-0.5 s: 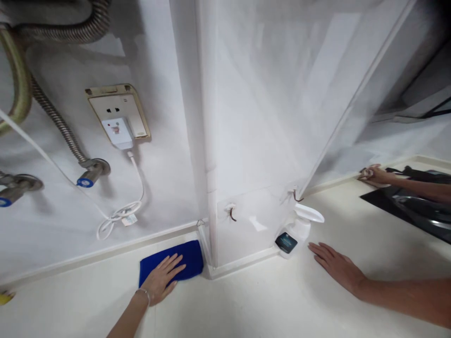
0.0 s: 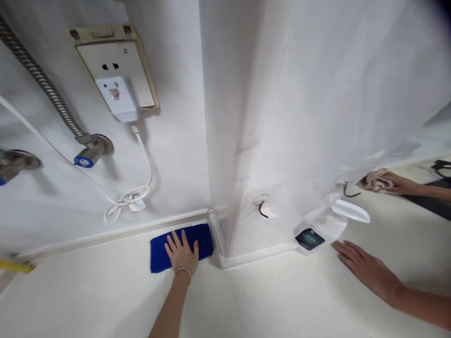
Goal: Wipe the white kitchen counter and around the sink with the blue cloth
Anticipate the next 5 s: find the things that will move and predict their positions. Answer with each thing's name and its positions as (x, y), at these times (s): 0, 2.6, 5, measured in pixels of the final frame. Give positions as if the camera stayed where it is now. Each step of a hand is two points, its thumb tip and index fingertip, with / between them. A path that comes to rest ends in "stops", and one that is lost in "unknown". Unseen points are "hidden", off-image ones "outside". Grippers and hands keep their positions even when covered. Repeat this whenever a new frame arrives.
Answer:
blue cloth: (181, 248) outside (203, 308)
left hand: (194, 242)/(181, 231) outside (217, 309)/(213, 283)
right hand: (362, 251)/(337, 237) outside unknown

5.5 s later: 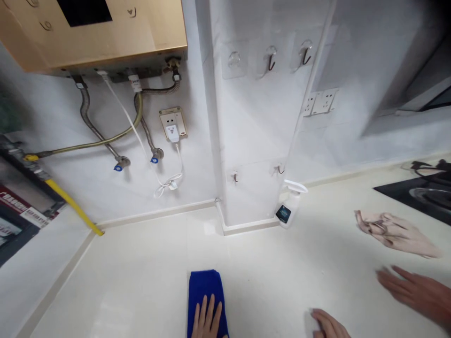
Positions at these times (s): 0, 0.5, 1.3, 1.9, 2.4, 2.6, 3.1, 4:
blue cloth: (206, 308) (195, 331) (226, 260) (233, 274) (276, 316) (271, 328) (288, 333) (235, 277)
left hand: (219, 330)/(220, 304) outside/(211, 321) (235, 259)/(235, 247) (237, 269)/(233, 254) (282, 327)/(278, 297) outside/(269, 309) (145, 323)/(137, 312) outside

